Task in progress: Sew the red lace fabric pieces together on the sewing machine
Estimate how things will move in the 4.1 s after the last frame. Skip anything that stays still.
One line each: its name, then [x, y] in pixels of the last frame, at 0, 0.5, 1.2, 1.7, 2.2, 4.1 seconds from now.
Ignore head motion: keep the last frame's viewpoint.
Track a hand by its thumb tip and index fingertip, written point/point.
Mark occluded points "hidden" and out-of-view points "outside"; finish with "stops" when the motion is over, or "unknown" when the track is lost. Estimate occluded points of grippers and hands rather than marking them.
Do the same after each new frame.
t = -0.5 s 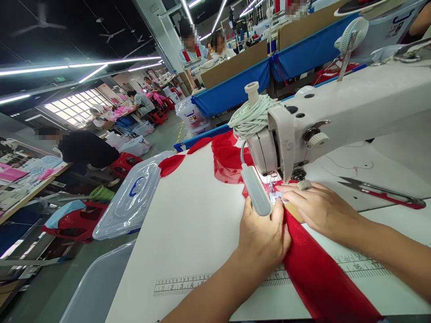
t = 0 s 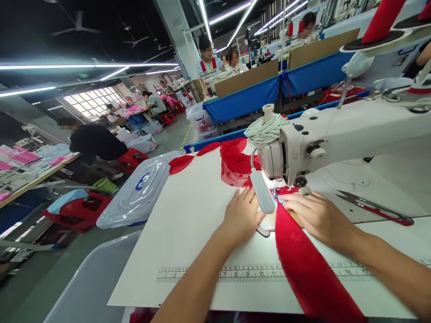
red lace fabric piece: [236, 166] [239, 202] [246, 204] [246, 202] [244, 198] [240, 164]
red lace fabric piece: [308, 267] [323, 308] [316, 291] [318, 297] [322, 297] [316, 279]
left hand: [267, 212]/[263, 201] [239, 208]/[232, 222] [265, 219]/[262, 211] [256, 211]/[255, 213] [246, 198]/[245, 190] [241, 161]/[237, 156]
right hand: [297, 210]/[284, 213] [268, 239]/[259, 239] [273, 226]/[273, 223] [272, 230]/[270, 234] [271, 234]/[264, 236] [283, 222]/[282, 233]

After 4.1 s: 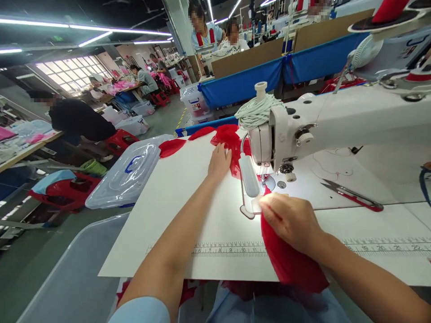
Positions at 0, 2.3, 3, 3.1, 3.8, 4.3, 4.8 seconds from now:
red lace fabric piece: [231, 150] [237, 159] stops
red lace fabric piece: [290, 254] [286, 245] [288, 245] [292, 246] [285, 254] [285, 250] [283, 249]
left hand: [233, 146]/[229, 142] [265, 242]/[263, 247] [261, 239]/[265, 235] [275, 233]/[277, 242] [294, 218]/[277, 223] [277, 219]/[270, 219] [282, 223]/[259, 219]
right hand: [266, 205]/[265, 215] [293, 226]/[294, 212] unknown

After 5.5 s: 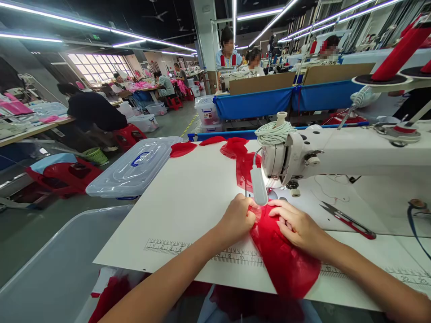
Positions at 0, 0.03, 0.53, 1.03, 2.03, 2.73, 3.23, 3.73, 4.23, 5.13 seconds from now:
red lace fabric piece: [283, 251] [283, 252] [285, 252] [283, 247] [289, 249] [289, 248] [289, 246] [289, 247] [289, 245] [288, 238]
left hand: [247, 216]/[250, 215] [245, 214]/[247, 213] [262, 211]/[266, 217] [263, 212]/[269, 210] [281, 228]/[269, 206] [279, 227]/[268, 205] [278, 225]/[268, 201] [278, 226]/[267, 216] [283, 244]/[271, 211] [278, 233]/[270, 203]
right hand: [280, 220]/[271, 221] [280, 220]/[272, 224] [287, 220]/[275, 223] [285, 217]/[267, 206] [284, 215]/[269, 206] [283, 214]/[268, 205] [281, 212]/[268, 204] [290, 220]/[275, 221] [290, 222]/[276, 221] [291, 214]/[274, 209]

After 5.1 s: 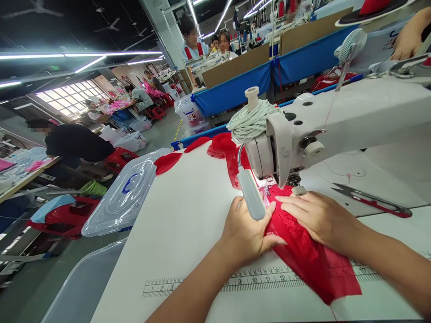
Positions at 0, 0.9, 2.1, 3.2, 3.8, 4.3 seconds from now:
red lace fabric piece: [305, 247] [307, 249] [304, 243] [302, 245] [299, 238] [299, 235]
left hand: [291, 249]/[274, 204] [303, 270]/[276, 220] [296, 252]/[276, 223] [299, 250]/[276, 212] [294, 241]/[274, 205] [297, 250]/[278, 212]
right hand: [301, 211]/[280, 210] [301, 216]/[290, 223] [304, 212]/[282, 218] [304, 214]/[284, 219] [297, 209]/[280, 212] [298, 206]/[282, 210]

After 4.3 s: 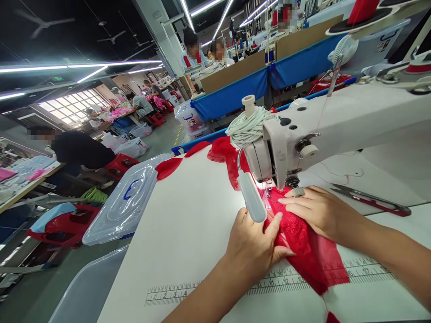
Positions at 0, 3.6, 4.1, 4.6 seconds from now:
red lace fabric piece: [302, 238] [302, 221] [302, 221] [294, 236]

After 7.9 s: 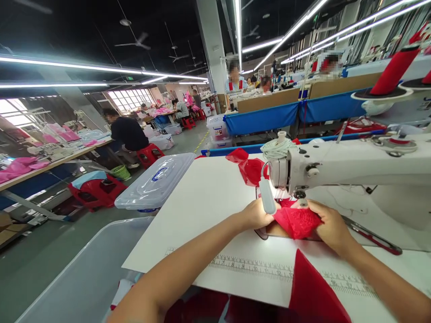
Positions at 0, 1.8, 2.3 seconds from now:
red lace fabric piece: [296, 219] [292, 231] [294, 239]
left hand: [275, 214]/[273, 218] [279, 220]/[282, 229] [295, 256]/[284, 222]
right hand: [303, 218]/[295, 215] [305, 221]/[291, 226] unknown

